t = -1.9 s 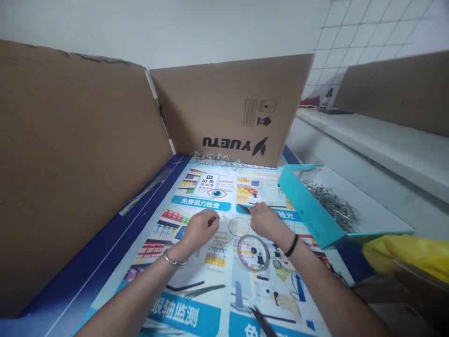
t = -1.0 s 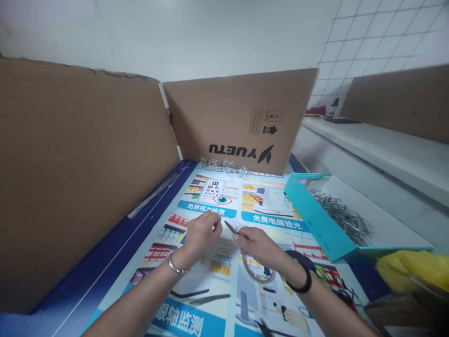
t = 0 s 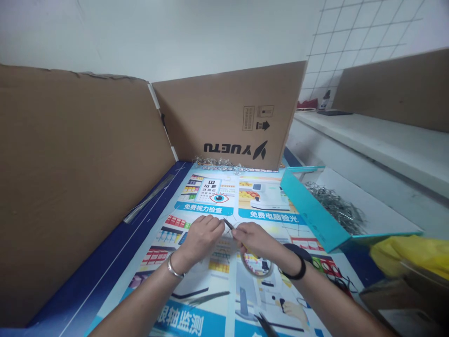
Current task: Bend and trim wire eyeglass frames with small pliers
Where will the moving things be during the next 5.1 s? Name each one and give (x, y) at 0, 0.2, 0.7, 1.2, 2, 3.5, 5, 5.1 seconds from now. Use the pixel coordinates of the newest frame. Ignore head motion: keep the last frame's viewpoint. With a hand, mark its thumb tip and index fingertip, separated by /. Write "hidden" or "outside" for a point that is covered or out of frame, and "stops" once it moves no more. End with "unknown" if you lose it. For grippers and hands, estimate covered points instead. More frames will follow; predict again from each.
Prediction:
left hand: (220, 228)/(220, 231) (221, 229)/(222, 229) (221, 230)/(226, 229) (221, 232)/(224, 232) (214, 221)/(215, 227) (221, 231)/(226, 229) (212, 218)/(214, 222) (212, 218)/(214, 223)

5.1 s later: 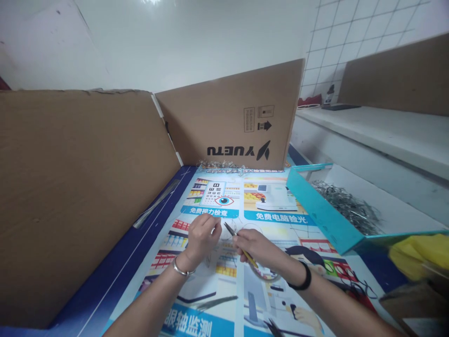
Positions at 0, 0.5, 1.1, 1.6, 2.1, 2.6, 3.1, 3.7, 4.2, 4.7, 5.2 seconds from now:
small yellow-handled pliers: (236, 239) (237, 235) (238, 235) (260, 211) (254, 233) (251, 230) (252, 229) (270, 225) (238, 241) stops
thin wire eyeglass frame: (222, 228) (226, 228) (227, 229) (222, 229) (223, 230) (234, 234) (235, 236) (227, 232) (223, 228) (227, 229) (228, 230)
left hand: (217, 221)/(219, 226) (223, 228)/(225, 232) (225, 231)/(225, 235) (212, 220)/(217, 222) (214, 221)/(218, 224) (226, 233)/(230, 235) (227, 234)/(229, 238) (218, 230)/(222, 231) (216, 226)/(220, 229) (219, 229)/(223, 234) (221, 231)/(224, 237)
right hand: (232, 238)/(238, 248) (234, 235)/(241, 247) (234, 236)/(241, 247) (263, 203)/(256, 206) (245, 236)/(248, 239) (240, 233)/(245, 237) (242, 232)/(246, 234) (262, 225)/(257, 228) (238, 244)/(242, 254) (236, 240)/(239, 254) (235, 238)/(240, 255)

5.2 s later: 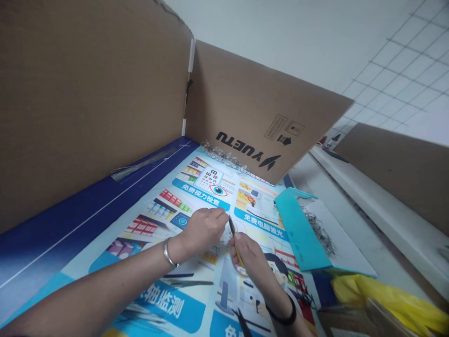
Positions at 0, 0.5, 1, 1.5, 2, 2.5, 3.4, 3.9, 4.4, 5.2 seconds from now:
small yellow-handled pliers: (234, 235) (234, 236) (235, 235) (245, 233) (246, 232) (247, 235) stops
thin wire eyeglass frame: (228, 222) (229, 223) (229, 223) (227, 218) (230, 224) (232, 228) (233, 228) (230, 225) (233, 227) (234, 229)
left hand: (221, 220)/(221, 226) (224, 224)/(223, 229) (224, 222)/(223, 227) (217, 214)/(218, 219) (222, 219)/(222, 225) (227, 228)/(223, 231) (227, 229)/(228, 230) (224, 223)/(225, 225) (227, 228)/(231, 228) (226, 231)/(228, 233)
right hand: (236, 233)/(231, 248) (236, 232)/(230, 249) (237, 232)/(232, 248) (243, 236)/(246, 233) (248, 236)/(250, 231) (251, 237)/(253, 237) (251, 240)/(252, 242) (253, 241)/(256, 242) (252, 242)/(253, 240) (256, 244)/(252, 242)

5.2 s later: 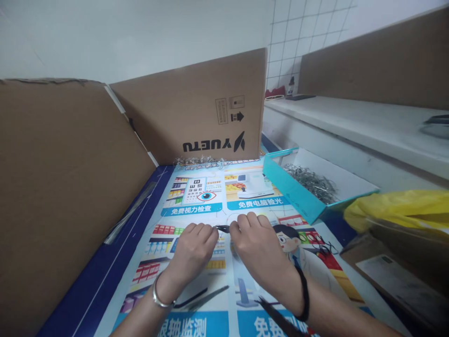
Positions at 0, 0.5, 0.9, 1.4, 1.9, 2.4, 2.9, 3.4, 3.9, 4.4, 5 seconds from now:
small yellow-handled pliers: (229, 229) (229, 230) (233, 222) (233, 226) (230, 229) (240, 219) (238, 220) (236, 223) stops
thin wire eyeglass frame: (217, 229) (217, 229) (210, 224) (203, 237) (206, 239) (215, 238) (220, 239) stops
left hand: (213, 235)/(216, 235) (212, 235)/(215, 236) (202, 224)/(203, 228) (193, 216)/(197, 220) (194, 216)/(197, 216) (205, 224)/(210, 225) (212, 229)/(216, 231) (213, 230)/(217, 234) (214, 231)/(219, 233) stops
right hand: (240, 232)/(237, 232) (239, 232)/(236, 234) (239, 223)/(241, 225) (226, 232)/(224, 231) (222, 237)/(222, 238) (230, 226)/(228, 226) (230, 229)/(229, 230) (229, 233)/(229, 235) (231, 228)/(230, 230) (230, 230)/(230, 232) (230, 230)/(229, 234)

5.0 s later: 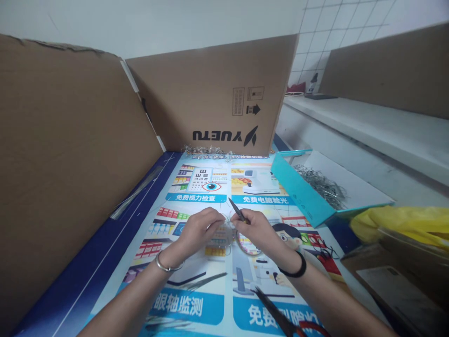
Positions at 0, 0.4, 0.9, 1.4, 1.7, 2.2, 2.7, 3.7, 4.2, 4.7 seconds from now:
small yellow-handled pliers: (242, 216) (241, 216) (242, 217) (241, 216) (239, 218) (245, 224) (243, 227) (237, 225) (242, 218) (242, 218)
thin wire eyeglass frame: (227, 228) (227, 229) (228, 231) (228, 232) (228, 233) (224, 228) (224, 228) (219, 224) (225, 227) (229, 224)
right hand: (235, 222)/(234, 225) (235, 223)/(233, 226) (234, 226)/(233, 225) (234, 225)/(234, 223) (232, 226)/(232, 224) (246, 227)/(249, 231) (243, 231)/(247, 233) (236, 229)/(237, 231) (236, 223)/(238, 229) (233, 223)/(234, 228)

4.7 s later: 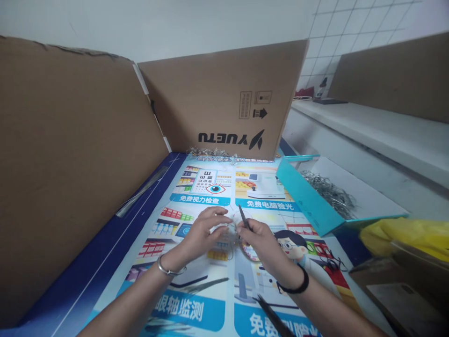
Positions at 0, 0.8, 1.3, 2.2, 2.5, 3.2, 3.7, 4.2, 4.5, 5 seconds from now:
left hand: (225, 227)/(232, 222) (236, 234)/(229, 235) (233, 228)/(232, 224) (220, 223)/(227, 221) (221, 225)/(227, 224) (222, 226)/(227, 226) (223, 226)/(228, 225) stops
right hand: (236, 227)/(238, 232) (235, 227)/(233, 229) (235, 228)/(235, 231) (244, 234)/(248, 238) (244, 235)/(249, 236) (246, 235)/(251, 237) (248, 235)/(251, 235) (247, 236)/(250, 238) stops

